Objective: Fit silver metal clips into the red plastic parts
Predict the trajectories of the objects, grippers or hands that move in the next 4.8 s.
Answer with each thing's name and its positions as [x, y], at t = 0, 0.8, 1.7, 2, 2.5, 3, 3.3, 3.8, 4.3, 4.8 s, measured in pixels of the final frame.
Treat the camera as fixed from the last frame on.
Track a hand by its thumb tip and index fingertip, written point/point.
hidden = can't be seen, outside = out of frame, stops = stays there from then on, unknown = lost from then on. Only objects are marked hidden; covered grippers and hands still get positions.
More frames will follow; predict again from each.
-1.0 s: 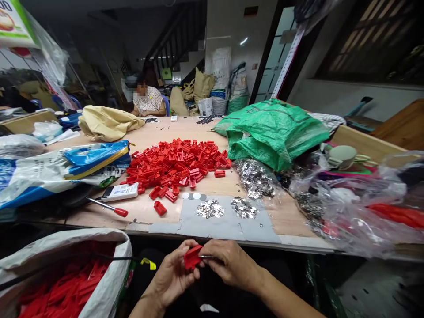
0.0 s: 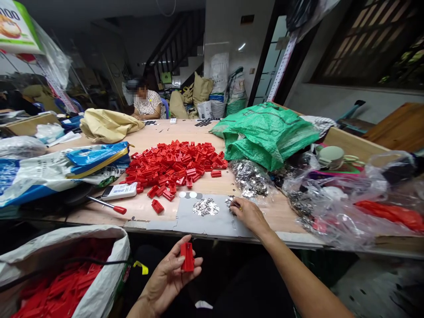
red plastic part: [187, 257] [207, 250] [194, 249] [189, 247] [189, 266] [188, 286] [191, 280] [194, 272] [198, 276] [200, 274]
small yellow-handled screwdriver: hidden [228, 226] [227, 226] [231, 225] [215, 258] [210, 277] [212, 270] [219, 255] [213, 261] [216, 262]
small silver metal clip: [229, 203] [223, 227] [222, 228] [223, 228] [203, 258] hidden hidden hidden hidden hidden
left hand: [186, 257]/[188, 237] [208, 251]/[208, 237] [194, 247]/[190, 234] [194, 252]/[185, 238] [196, 274]/[191, 255] [198, 291]/[192, 274] [201, 288]/[195, 270] [202, 280]/[195, 261] [202, 283]/[200, 267] [208, 283]/[203, 266]
right hand: [233, 206]/[232, 207] [230, 228]/[223, 222] [223, 226]/[223, 227] [224, 225]/[226, 228] [208, 261]/[205, 260] [206, 277]/[198, 277] [209, 274]/[203, 276] [210, 261]/[209, 260] [201, 270]/[211, 264] [207, 270]/[209, 260]

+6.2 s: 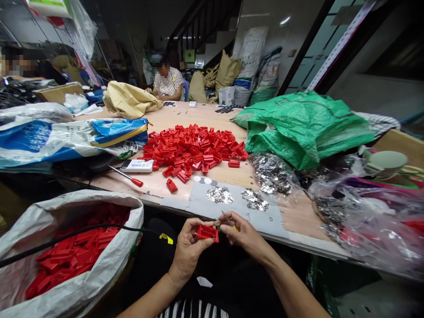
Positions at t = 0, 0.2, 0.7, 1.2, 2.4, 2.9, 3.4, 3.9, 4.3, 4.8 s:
red plastic part: [207, 233] [204, 230] [203, 230] [201, 216] [200, 206] [201, 206] [201, 207] [202, 207] [202, 207] [196, 208]
small yellow-handled screwdriver: [229, 222] [238, 205] [235, 207] [232, 210] [217, 213] [211, 212] [210, 213] [211, 213] [213, 214] [216, 215]
left hand: [213, 239]/[204, 226] [210, 235]/[201, 223] [208, 234]/[200, 223] [202, 217]/[199, 202] [205, 213]/[206, 200] [205, 213]/[209, 199] [206, 213]/[208, 200] [206, 212]/[209, 200] [206, 213]/[209, 200] [202, 209]/[199, 201]
right hand: [221, 224]/[220, 221] [235, 206]/[232, 204] [230, 202]/[229, 203] [219, 211]/[223, 208] [218, 214]/[213, 211] [214, 213]/[209, 213] [214, 213]/[209, 214] [215, 213]/[210, 214] [213, 212]/[208, 213] [216, 215]/[210, 211]

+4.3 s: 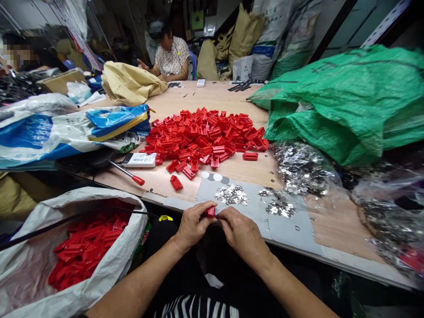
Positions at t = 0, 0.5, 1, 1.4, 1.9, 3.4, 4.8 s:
red plastic part: [210, 212] [202, 215] [201, 226] [204, 234] [193, 237] hidden hidden
red plastic part: [176, 183] [176, 183] [176, 183] [176, 183] [176, 183] [177, 219] [190, 258]
left hand: [215, 218]/[218, 204] [209, 218]/[206, 207] [195, 215]/[201, 217] [196, 221]/[201, 225] [183, 227]/[187, 227] [176, 234]/[187, 232] [191, 264]/[190, 247]
right hand: [223, 218]/[217, 218] [227, 225]/[219, 218] [211, 234]/[203, 217] [212, 228]/[206, 233] [192, 243]/[194, 230] [179, 227]/[176, 227] [265, 197]/[262, 197]

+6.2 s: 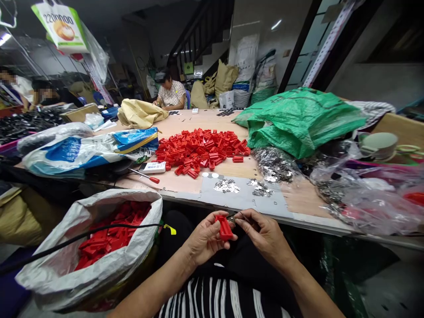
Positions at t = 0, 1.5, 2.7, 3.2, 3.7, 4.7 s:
red plastic part: [224, 228] [223, 235] [220, 213] [224, 221] [222, 228] [215, 218]
small yellow-handled screwdriver: [241, 218] [239, 221] [237, 206] [238, 214] [235, 220] hidden
left hand: [220, 221]/[226, 214] [221, 223]/[228, 216] [221, 218]/[221, 205] [228, 227]/[227, 216] [227, 237]/[226, 225] [215, 222]/[213, 212]
right hand: [239, 219]/[235, 219] [228, 225]/[233, 227] [227, 207]/[230, 211] [227, 218]/[229, 217] [230, 228]/[228, 224] [243, 189]/[240, 188]

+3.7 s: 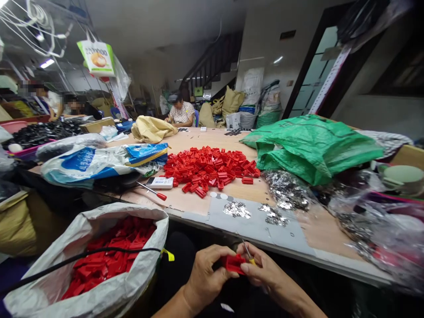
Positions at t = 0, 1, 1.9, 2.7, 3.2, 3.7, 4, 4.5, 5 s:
red plastic part: [235, 263] [224, 249] [223, 240] [229, 244] [230, 241] [229, 240] [230, 242] [231, 242] [237, 241]
small yellow-handled screwdriver: [249, 254] hidden [246, 231] [245, 239] [249, 239] [242, 248] [244, 250] [245, 250] [254, 243]
left hand: [240, 275]/[239, 259] [225, 253]/[222, 240] [229, 247]/[226, 232] [234, 251]/[234, 234] [235, 248]/[232, 229] [233, 244]/[230, 225] [234, 243]/[232, 226] [235, 244]/[234, 226] [243, 251]/[238, 227]
right hand: [244, 264]/[240, 258] [253, 215]/[250, 214] [235, 231]/[236, 234] [234, 241]/[236, 240] [240, 238]/[242, 242] [240, 249]/[234, 250] [240, 253]/[235, 254] [242, 253]/[237, 255] [242, 242]/[249, 248]

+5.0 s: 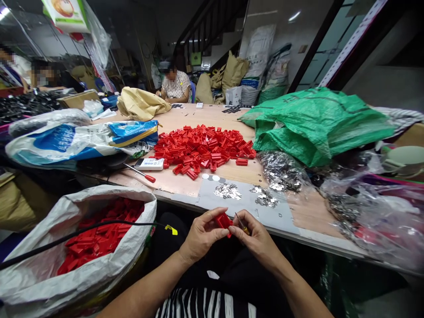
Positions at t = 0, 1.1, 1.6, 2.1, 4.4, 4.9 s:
red plastic part: [225, 223] [213, 202] [213, 202] [213, 206] hidden hidden
red plastic part: [191, 174] [191, 174] [191, 174] [191, 174] [189, 172] [188, 185]
small yellow-handled screwdriver: [242, 224] [224, 209] [221, 209] [226, 208] hidden hidden
left hand: [229, 232]/[227, 209] [217, 208]/[221, 197] [217, 209]/[221, 198] [218, 212]/[218, 202] unknown
right hand: [229, 224]/[236, 228] [226, 209]/[221, 210] [226, 210]/[221, 211] [228, 210]/[222, 207] [190, 174]/[191, 170] [190, 185]/[193, 184]

